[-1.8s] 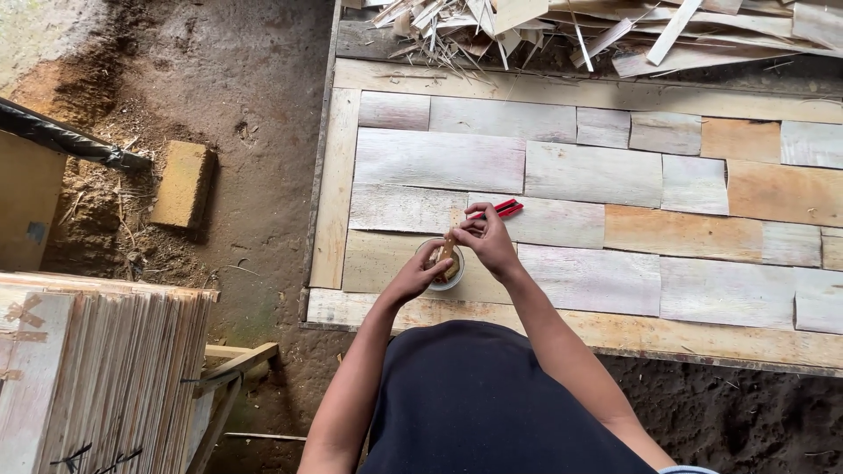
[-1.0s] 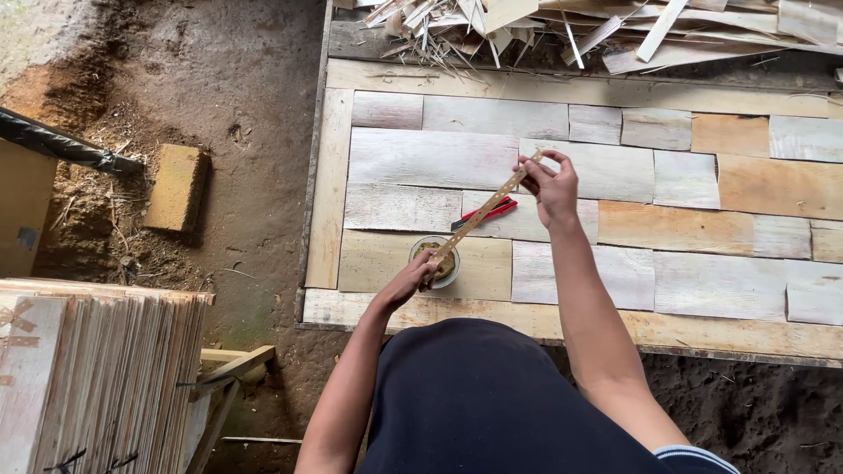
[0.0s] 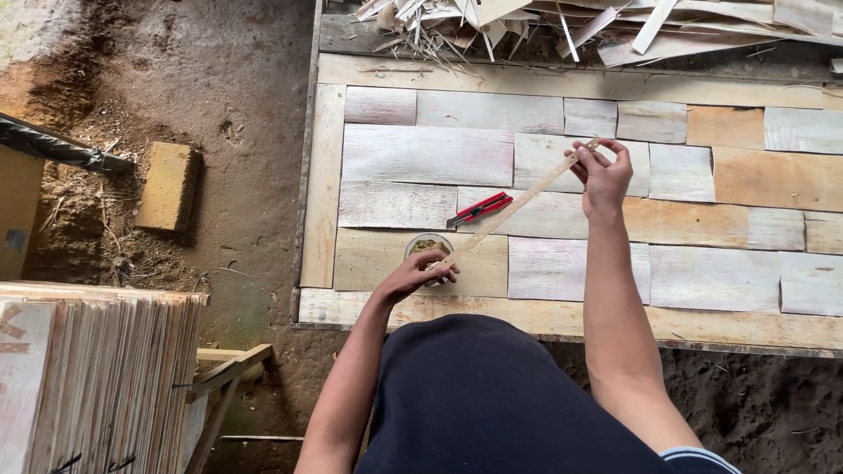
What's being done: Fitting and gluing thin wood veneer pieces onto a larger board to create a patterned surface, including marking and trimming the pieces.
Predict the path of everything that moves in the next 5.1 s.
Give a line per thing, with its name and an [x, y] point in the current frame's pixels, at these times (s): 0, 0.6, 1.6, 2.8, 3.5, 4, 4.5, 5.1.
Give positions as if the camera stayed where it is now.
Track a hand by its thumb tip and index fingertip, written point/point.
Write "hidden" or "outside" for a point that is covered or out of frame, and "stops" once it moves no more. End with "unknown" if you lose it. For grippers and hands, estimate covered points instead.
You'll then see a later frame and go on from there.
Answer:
strip of brown perforated tape: [514, 207] [533, 201] [491, 211] [505, 213] [498, 197] [489, 199] [505, 206] [520, 205]
right hand: [580, 146]/[602, 140] [609, 149]/[632, 144] [474, 226]/[482, 228] [530, 184]/[539, 186] [449, 248]/[451, 246] [473, 218]/[479, 218] [518, 187]/[525, 190] [527, 205]/[557, 200]

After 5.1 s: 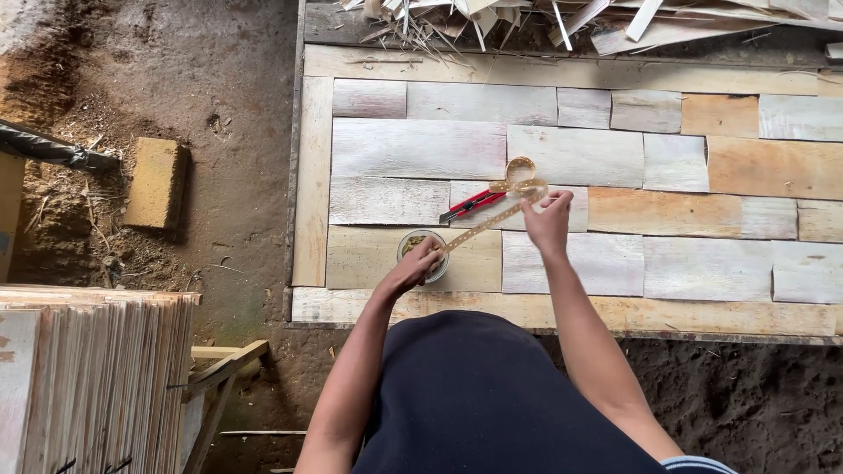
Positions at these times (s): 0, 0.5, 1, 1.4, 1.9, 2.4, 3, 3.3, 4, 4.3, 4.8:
red utility knife: [473, 204] [473, 204] [473, 204] [473, 204] [473, 204] [473, 204] [466, 206] [466, 199] [638, 190] stops
clear plastic cup with sponge: [421, 254] [421, 254] [421, 254] [421, 254] [421, 254] [421, 254] [421, 254] [421, 254] [422, 249] [422, 250] [371, 206]
strip of brown perforated tape: [514, 201] [499, 206] [498, 204] [499, 205] [507, 204] [602, 233] [708, 266] [708, 266] [708, 266] [708, 266] [598, 272]
small roll of brown tape: hidden hidden hidden hidden [459, 249] [494, 262] stops
left hand: [444, 255]/[443, 254] [439, 260]/[446, 259] [435, 258]/[439, 260] [444, 258]/[445, 257] [466, 239]/[479, 249] [504, 269]/[497, 244] [413, 298]/[409, 287] [403, 314]/[399, 304] [402, 255]/[398, 250] [397, 255]/[397, 245] [339, 209]/[344, 200]
right hand: [521, 202]/[551, 196] [436, 251]/[438, 249] [450, 254]/[453, 255] [444, 262]/[443, 258] [530, 238]/[530, 236] unknown

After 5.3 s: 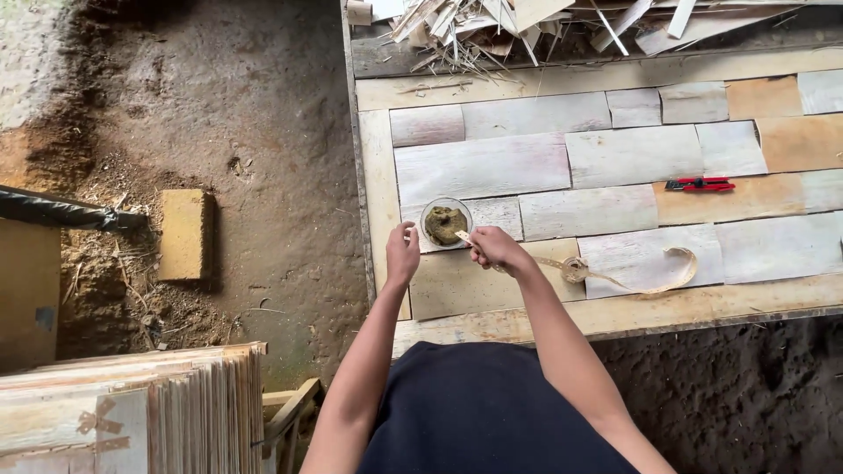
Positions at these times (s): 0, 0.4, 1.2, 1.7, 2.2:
left hand: [415, 229]/[415, 224] [426, 240]/[433, 224] [441, 242]/[446, 213] [446, 237]/[453, 204] [439, 238]/[448, 199]
right hand: [471, 239]/[471, 245] [449, 224]/[447, 225] [449, 234]/[446, 237] [454, 234]/[452, 239] [454, 240]/[456, 245]

